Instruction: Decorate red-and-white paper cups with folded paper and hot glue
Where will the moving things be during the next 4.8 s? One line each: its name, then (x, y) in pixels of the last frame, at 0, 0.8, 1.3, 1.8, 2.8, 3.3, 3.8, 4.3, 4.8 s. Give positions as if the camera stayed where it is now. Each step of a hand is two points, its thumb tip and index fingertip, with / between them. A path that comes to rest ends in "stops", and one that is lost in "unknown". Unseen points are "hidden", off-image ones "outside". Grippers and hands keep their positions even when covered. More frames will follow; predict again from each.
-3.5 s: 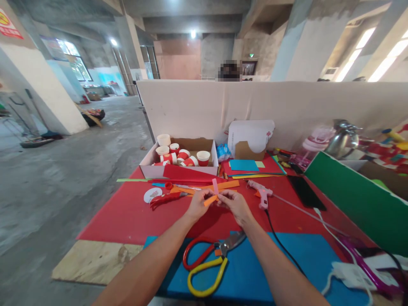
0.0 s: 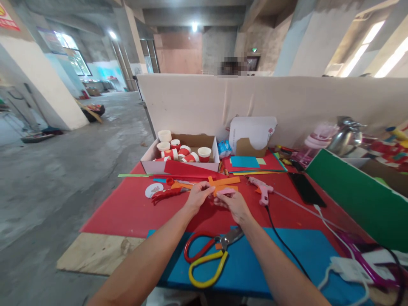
left hand: (216, 187)/(211, 192) (219, 188)/(215, 193) (219, 190)/(215, 192) (219, 193)/(217, 194) (221, 193)/(220, 191) (220, 191)/(217, 192) (219, 192)/(217, 195) (218, 187)/(215, 192) (221, 190)/(218, 192)
right hand: (216, 193)/(217, 194) (218, 190)/(218, 191) (219, 191)/(221, 191) (219, 190)/(220, 191) (222, 188)/(225, 189) (218, 191)/(222, 192) (217, 193)/(223, 195) (217, 192)/(222, 195) (221, 189)/(226, 192)

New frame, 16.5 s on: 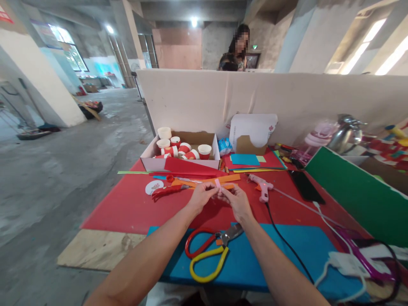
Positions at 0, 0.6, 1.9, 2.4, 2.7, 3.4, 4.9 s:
pink and orange folded paper strips: (219, 186) (218, 185) (217, 186) (218, 185) (216, 185) (218, 187) (222, 171)
left hand: (221, 189)/(219, 192) (221, 189)/(218, 192) (221, 188)/(217, 190) (221, 188)/(218, 190) (219, 186)/(216, 189) (221, 187)/(218, 190) (214, 174)/(214, 174)
right hand: (221, 188)/(223, 188) (220, 188)/(223, 187) (219, 189)/(222, 188) (221, 187)/(222, 189) (239, 179)/(237, 184) (221, 189)/(221, 188) (224, 172)/(225, 174)

